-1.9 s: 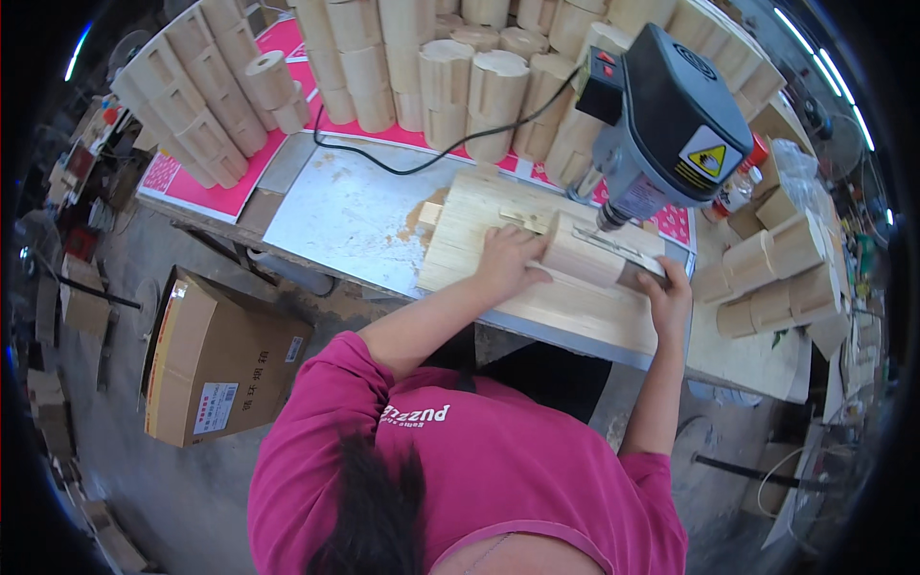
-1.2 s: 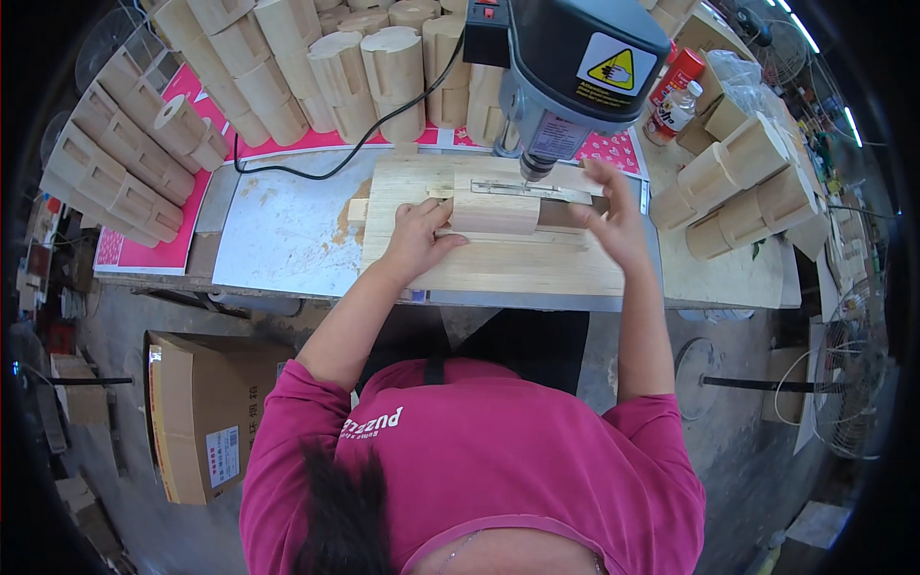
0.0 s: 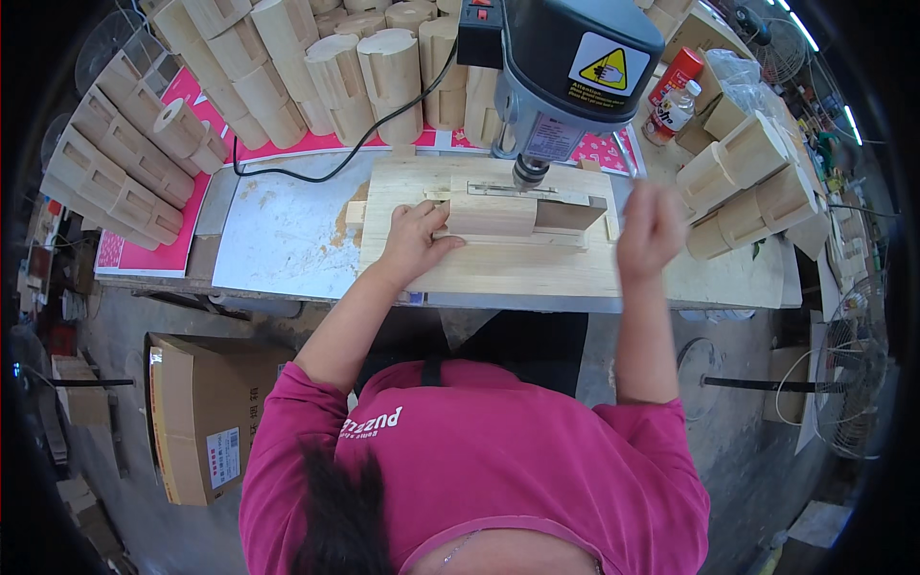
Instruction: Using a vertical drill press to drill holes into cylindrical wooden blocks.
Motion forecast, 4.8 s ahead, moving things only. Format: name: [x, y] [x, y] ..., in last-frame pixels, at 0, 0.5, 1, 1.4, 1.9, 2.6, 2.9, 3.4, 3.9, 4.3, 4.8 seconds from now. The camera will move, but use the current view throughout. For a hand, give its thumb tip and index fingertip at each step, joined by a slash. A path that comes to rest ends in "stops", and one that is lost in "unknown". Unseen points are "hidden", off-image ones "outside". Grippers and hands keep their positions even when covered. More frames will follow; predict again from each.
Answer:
grooved wooden cylinder block: [493, 207] [524, 204] [529, 210] [523, 204] [527, 206] [352, 262] [316, 245] [278, 251] [257, 292] [162, 196] [156, 96]
wooden drilling jig with metal guide: [556, 214] [584, 214] [579, 214] [583, 212] [589, 215] [539, 330] [541, 315] [545, 307] [546, 299] [546, 299] [557, 307]
drill press feed lever with red knob: [628, 161] [652, 87] [608, 172] [652, 76] [668, 62] [668, 62] [668, 62] [668, 62] hidden hidden hidden
left hand: [459, 244]/[453, 222] [487, 243]/[486, 206] [492, 247]/[487, 209] [491, 243]/[485, 205] [497, 244]/[489, 213] [306, 242]/[329, 235] [282, 244]/[328, 232] [257, 252]/[302, 233] [214, 269]/[249, 242] [164, 192]/[149, 186] [161, 83]/[141, 88]
right hand: [630, 177]/[626, 178] [664, 47]/[659, 62] [596, 208]/[589, 203] [662, 75]/[659, 87] [603, 157]/[607, 129] [546, 297]/[549, 303] [551, 283]/[553, 290] [558, 274]/[560, 275] [561, 271]/[560, 268] [562, 270]/[562, 268] [569, 279]/[569, 272]

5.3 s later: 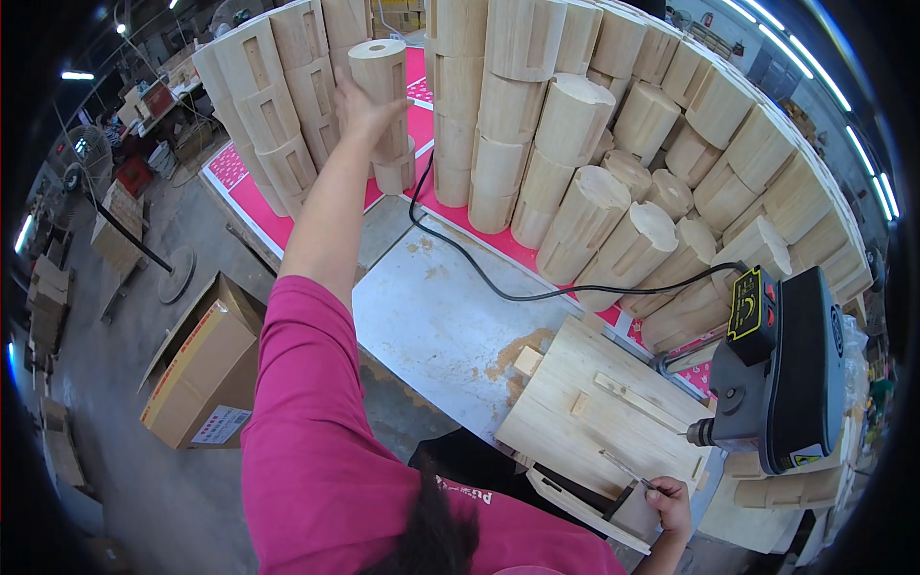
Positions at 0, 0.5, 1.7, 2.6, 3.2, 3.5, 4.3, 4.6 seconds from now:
grooved wooden cylinder block: [379, 75] [377, 76] [384, 72] [350, 102] [366, 106] [353, 105] [367, 110] [367, 110]
grooved wooden cylinder block: [390, 135] [389, 135] [389, 131] [366, 165] [377, 173] [370, 174] [381, 180] [381, 180]
grooved wooden cylinder block: [395, 174] [395, 174] [396, 171] [383, 215] [387, 222] [384, 222] [391, 231] [391, 231]
left hand: [407, 101]/[344, 67] [406, 120]/[364, 107] [414, 152]/[370, 139] [395, 191]/[351, 174] [401, 201]/[358, 173] [399, 192]/[355, 168] [649, 260]/[600, 226] [648, 263]/[602, 224]

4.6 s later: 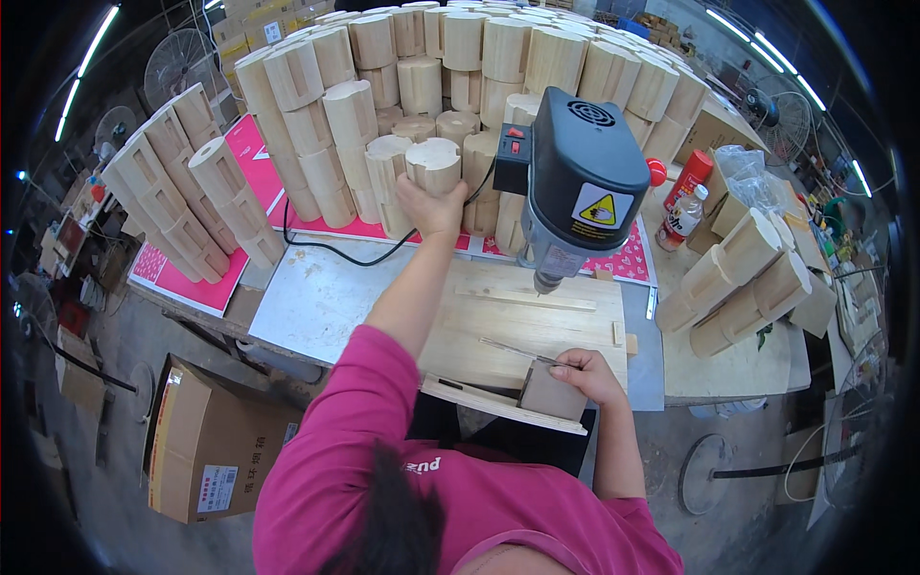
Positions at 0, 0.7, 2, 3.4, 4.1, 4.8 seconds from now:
grooved wooden cylinder block: [434, 171] [438, 352] [512, 309] [514, 311] [516, 312] [540, 314]
wooden drilling jig with metal guide: [543, 391] [550, 361] [567, 320] [569, 320] [571, 323] [595, 325]
drill press feed lever with red knob: [654, 172] [654, 172] [654, 172] [657, 158] [615, 288] [655, 167]
left hand: [458, 185]/[404, 174] [421, 376]/[442, 322] [493, 336]/[477, 286] [481, 344]/[480, 312] [482, 345]/[483, 313] [508, 347]/[506, 320]
right hand: [551, 372]/[554, 370] [572, 359]/[575, 340] [580, 325]/[605, 305] [641, 138]/[639, 142] [608, 314]/[605, 307] [645, 145]/[646, 159]

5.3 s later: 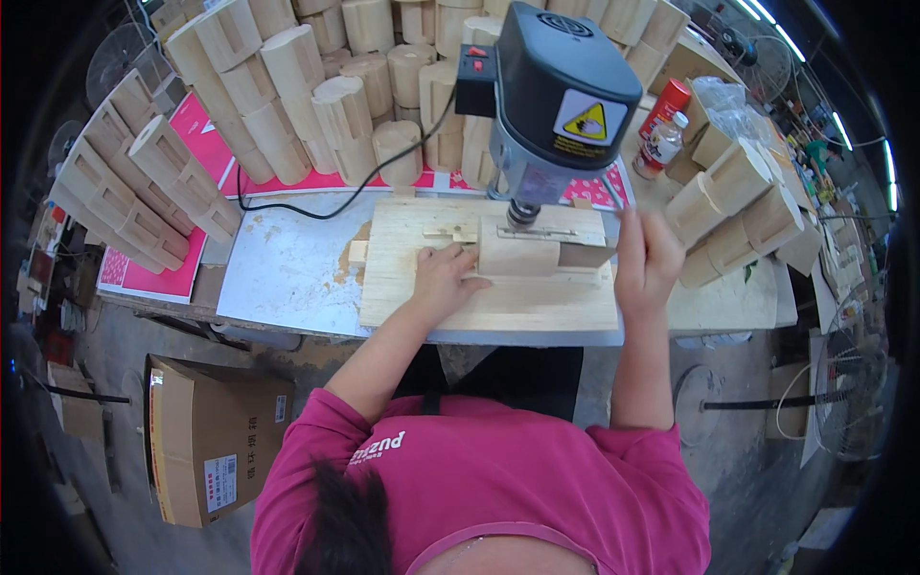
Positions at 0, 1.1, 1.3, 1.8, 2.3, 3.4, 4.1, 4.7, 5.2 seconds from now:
grooved wooden cylinder block: [519, 247] [520, 248] [511, 271] [381, 304] [439, 295] [495, 245] [489, 246] [492, 247] [520, 246]
wooden drilling jig with metal guide: [578, 254] [578, 256] [571, 283] [548, 352] [554, 308] [554, 253] [550, 253] [553, 254] [580, 255]
drill press feed lever with red knob: [614, 194] [647, 93] [647, 93] [647, 93] [647, 93] hidden [628, 176] [613, 208] [635, 145]
left hand: [486, 285]/[481, 250] [493, 283]/[486, 256] [481, 301]/[476, 280] [340, 274]/[350, 287] [411, 264]/[410, 287] [465, 285]/[456, 243] [460, 285]/[456, 255] [461, 284]/[455, 260] [490, 286]/[486, 247]
right hand: [630, 211]/[625, 219] [600, 208]/[602, 181] [583, 281]/[585, 263] [570, 332]/[569, 326] [585, 301]/[587, 286] [558, 256]/[579, 233] [646, 146]/[647, 147] [615, 216]/[614, 213] [650, 98]/[648, 111]

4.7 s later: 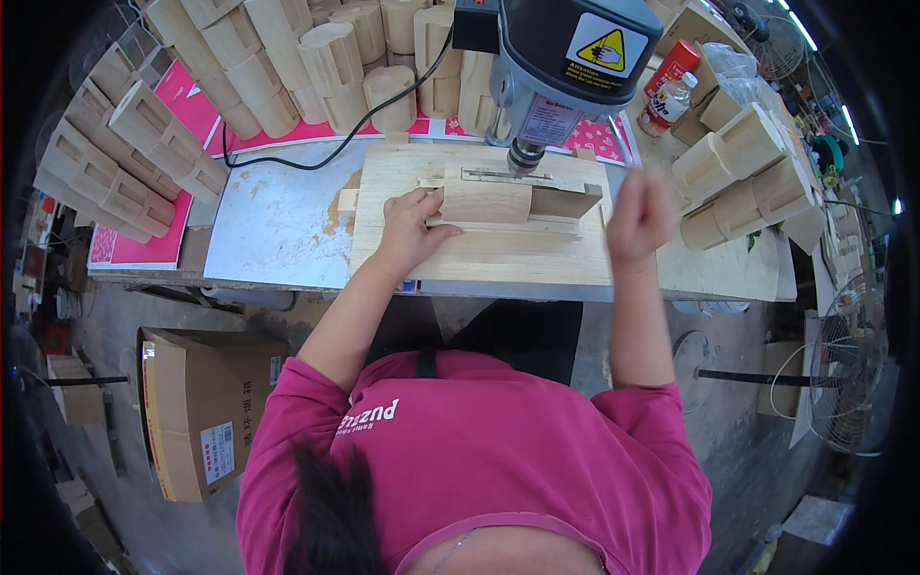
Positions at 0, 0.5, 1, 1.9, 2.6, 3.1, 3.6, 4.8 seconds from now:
grooved wooden cylinder block: [487, 193] [517, 192] [517, 192] [513, 198] [354, 258] [404, 247] [470, 244] [488, 190]
wooden drilling jig with metal guide: [552, 201] [580, 204] [567, 202] [575, 205] [532, 318] [540, 263] [552, 259] [552, 200]
drill press feed lever with red knob: [622, 147] [648, 83] [605, 152] [663, 43] [663, 43] [663, 43] [663, 43] [662, 20]
left hand: [455, 232]/[448, 206] [486, 234]/[481, 193] [484, 235]/[479, 193] [486, 235]/[474, 203] [306, 227]/[325, 233] [361, 214]/[379, 221] [437, 227]/[445, 226] [452, 234]/[449, 194]
right hand: [622, 160]/[621, 156] [661, 41]/[658, 55] [586, 192]/[586, 181] [587, 191]/[590, 171] [559, 287]/[559, 283] [585, 255]/[583, 240] [583, 255]/[584, 244] outside

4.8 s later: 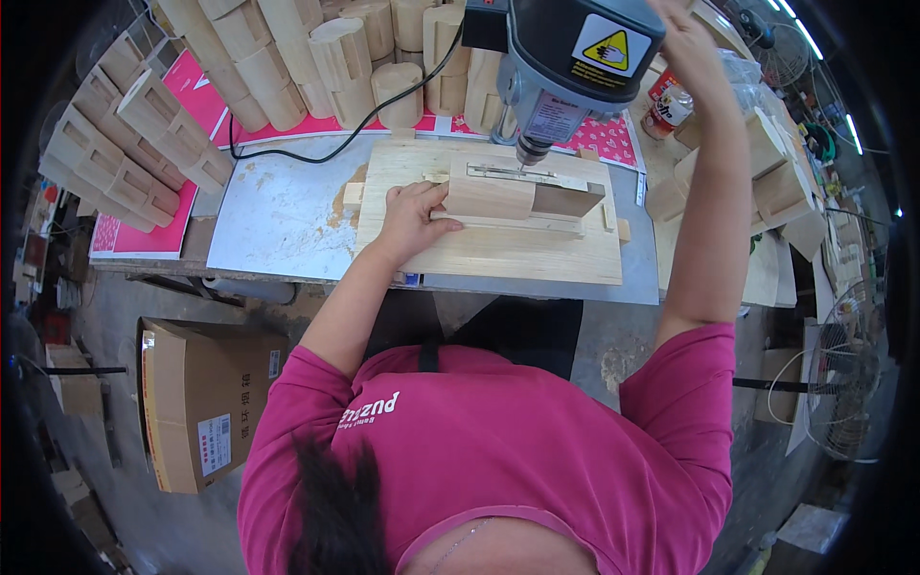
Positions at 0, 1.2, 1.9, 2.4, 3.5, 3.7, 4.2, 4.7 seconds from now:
grooved wooden cylinder block: [492, 188] [518, 190] [522, 192] [525, 191] [249, 222] [153, 178] [116, 68] [126, 70]
wooden drilling jig with metal guide: [555, 200] [580, 203] [571, 203] [586, 203] [525, 288] stops
drill press feed lever with red knob: [666, 26] [667, 36] [605, 155] [668, 56] [684, 52] [687, 51] [687, 51] hidden
left hand: [456, 231]/[453, 191] [481, 229]/[478, 195] [485, 229]/[482, 198] [487, 231]/[480, 196] [205, 232]/[212, 220] [134, 189]/[115, 187] [116, 49]/[100, 61] [132, 52]/[115, 61]
right hand: [667, 3]/outside [657, 15]/[656, 24] [597, 187]/[591, 184] [658, 30]/[654, 30] [549, 250]/[546, 251] [550, 252]/[549, 253] stops

